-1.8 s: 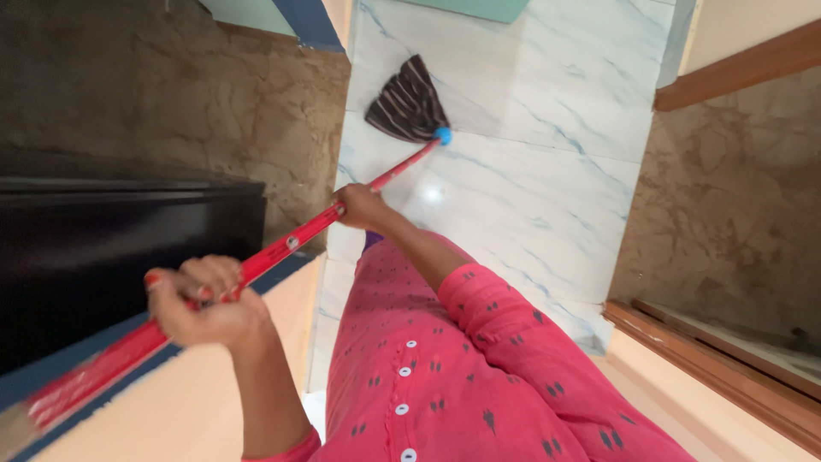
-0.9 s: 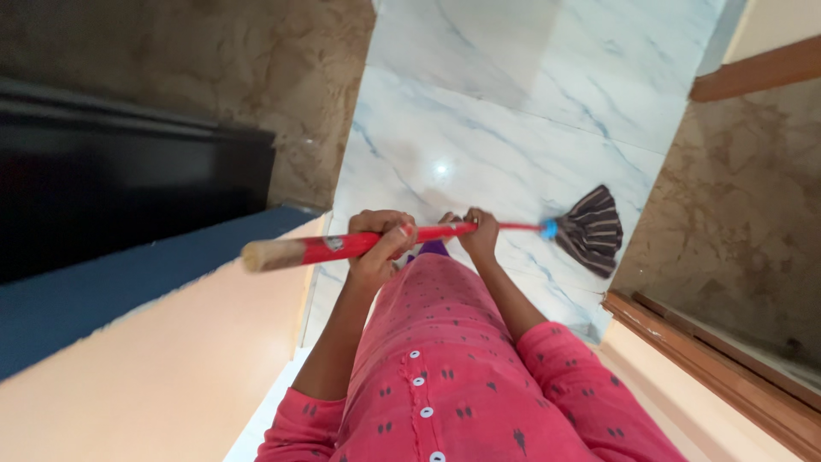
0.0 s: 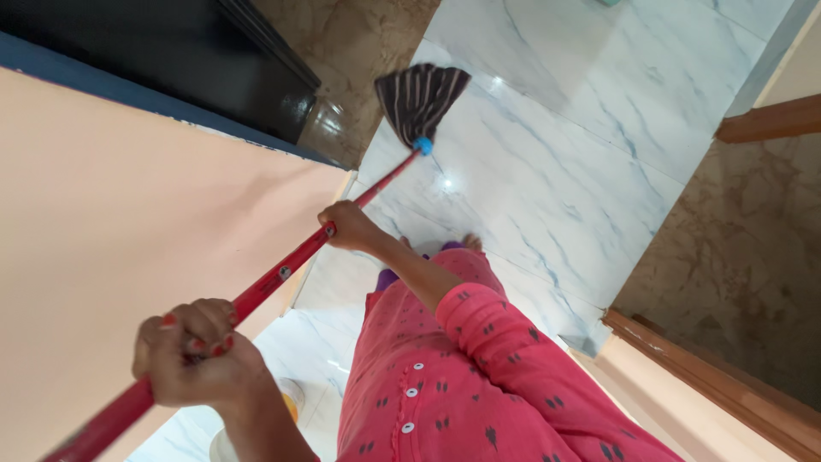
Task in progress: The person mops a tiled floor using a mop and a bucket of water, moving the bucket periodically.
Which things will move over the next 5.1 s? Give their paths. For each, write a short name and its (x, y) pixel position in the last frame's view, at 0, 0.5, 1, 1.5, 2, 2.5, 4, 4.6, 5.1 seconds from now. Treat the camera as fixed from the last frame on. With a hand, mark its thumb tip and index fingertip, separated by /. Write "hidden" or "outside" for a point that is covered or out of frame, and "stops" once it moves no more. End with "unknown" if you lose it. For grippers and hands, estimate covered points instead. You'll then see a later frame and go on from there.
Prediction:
red-handled mop: (331, 228) (464, 246) (575, 298) (462, 307) (317, 383) (416, 370) outside (364, 455) outside
left hand: (176, 324)/(183, 359) (358, 251)/(360, 275) (559, 291)/(547, 308) (413, 449)/outside outside (291, 429)/(300, 450) outside outside outside
right hand: (330, 232)/(336, 227) (447, 248)/(455, 246) (551, 283)/(559, 292) (425, 282)/(444, 284) (318, 354)/(326, 350) (410, 347)/(417, 344) (234, 427)/(258, 416) (368, 414)/(378, 411) (424, 440)/(437, 446)

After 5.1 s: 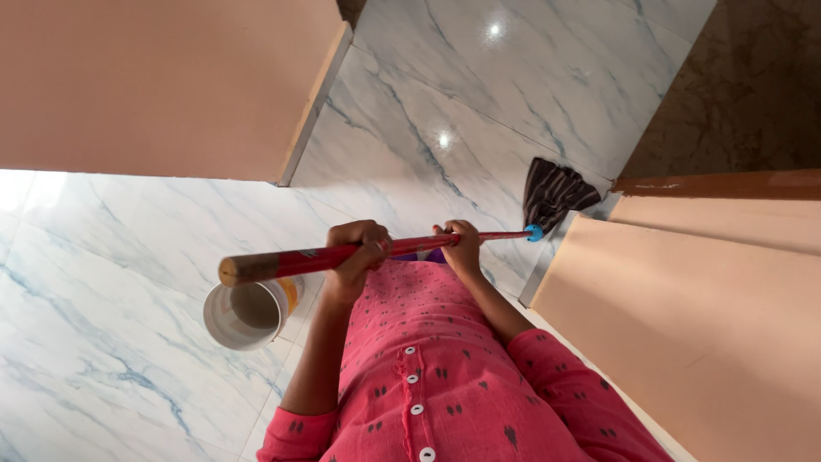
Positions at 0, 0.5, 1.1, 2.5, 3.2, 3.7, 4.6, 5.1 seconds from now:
red-handled mop: (446, 240) (299, 203) (175, 272) (321, 298) (137, 323) (280, 315) (361, 362) (217, 329)
left hand: (373, 248)/(361, 260) (175, 289)/(164, 303) outside (198, 386)/(175, 388) outside (80, 403)/(81, 427) (251, 430)/(238, 438) outside
right hand: (434, 229)/(448, 236) (299, 197)/(317, 203) (192, 286)/(210, 274) (339, 267)/(353, 276) (173, 318)/(184, 306) (290, 301)/(300, 299) (366, 331)/(382, 338) (252, 286)/(267, 288)

